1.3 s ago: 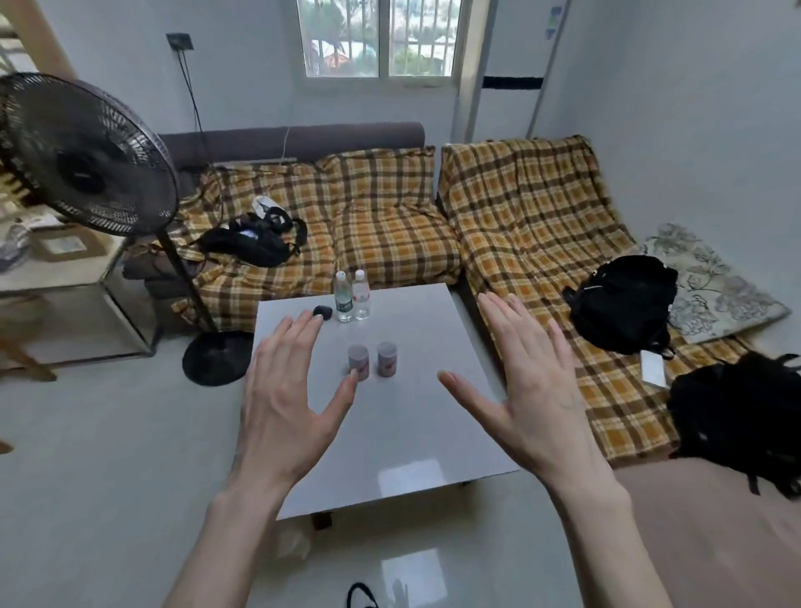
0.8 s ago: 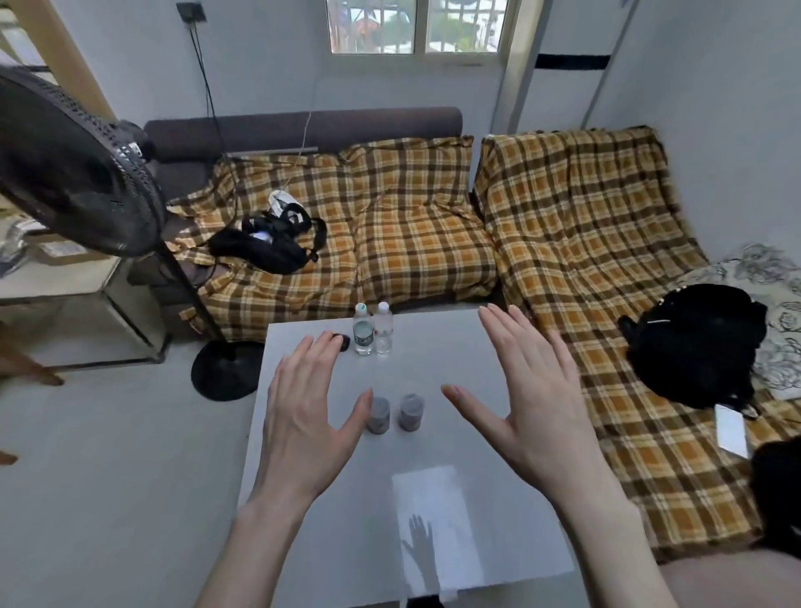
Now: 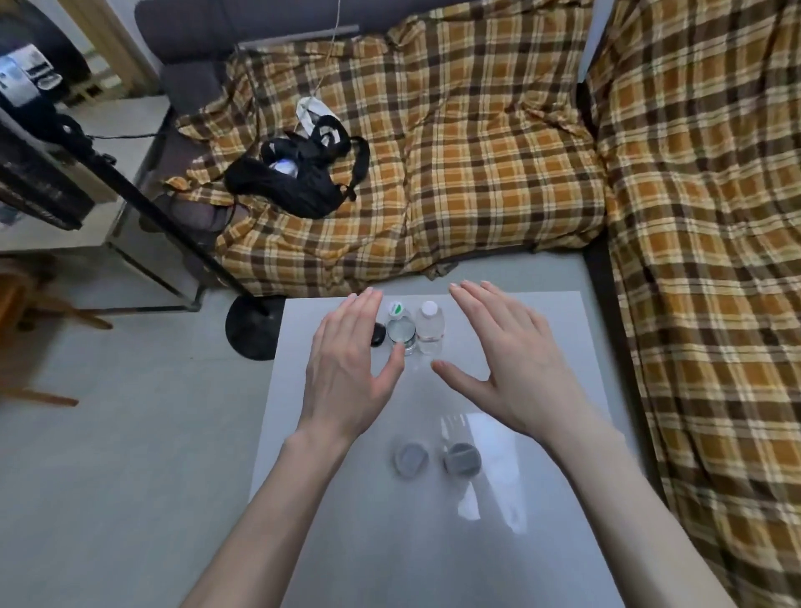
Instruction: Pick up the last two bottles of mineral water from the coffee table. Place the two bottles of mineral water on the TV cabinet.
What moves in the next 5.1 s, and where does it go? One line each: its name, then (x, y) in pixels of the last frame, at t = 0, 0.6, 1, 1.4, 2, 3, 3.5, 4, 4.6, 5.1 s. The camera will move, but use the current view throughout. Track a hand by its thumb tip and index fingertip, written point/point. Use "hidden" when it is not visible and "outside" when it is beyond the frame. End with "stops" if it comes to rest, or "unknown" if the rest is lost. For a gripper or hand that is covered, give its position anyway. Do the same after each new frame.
green-labeled water bottle with green-and-white cap: (400, 330) (406, 327) (392, 347) (343, 426) outside hidden hidden hidden hidden hidden
clear water bottle with white cap: (429, 328) (424, 325) (435, 349) (415, 375) outside hidden hidden hidden hidden hidden
left hand: (397, 343)/(375, 293) (402, 325)/(403, 306) (390, 345)/(380, 332) (331, 416)/(307, 420) outside unknown
right hand: (440, 359)/(459, 289) (420, 331)/(419, 306) (428, 332)/(442, 324) (395, 381)/(412, 363) outside unknown

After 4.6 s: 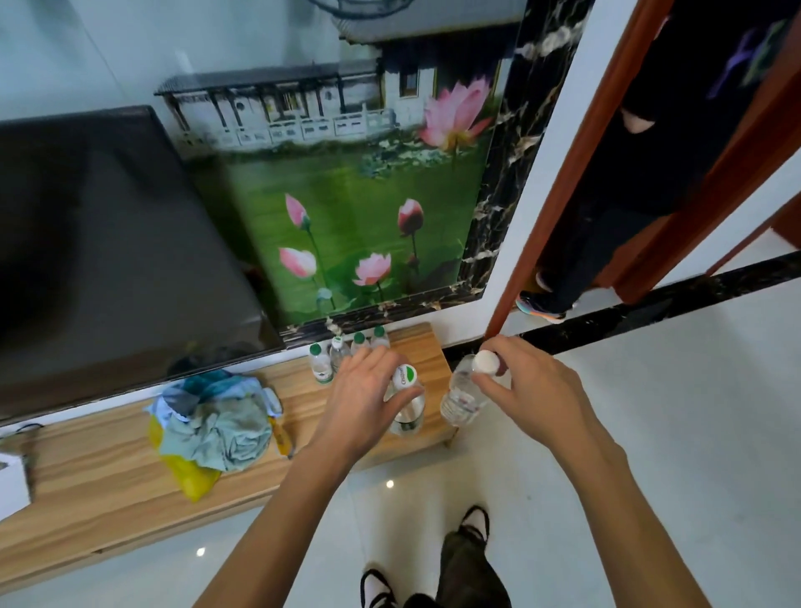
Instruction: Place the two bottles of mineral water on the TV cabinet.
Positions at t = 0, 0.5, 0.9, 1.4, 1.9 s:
green-labeled water bottle with green-and-white cap: (405, 400) (417, 315) (413, 296) (404, 317) (402, 328)
clear water bottle with white cap: (467, 391) (454, 294) (445, 288) (423, 309) (418, 322)
left hand: (420, 386)/(404, 368) (420, 305)/(406, 297) (414, 298)/(403, 291) (405, 317)/(398, 310) (405, 328)/(397, 323)
right hand: (473, 375)/(481, 361) (456, 288)/(461, 278) (447, 291)/(450, 281) (426, 311)/(428, 302) (421, 323)/(420, 315)

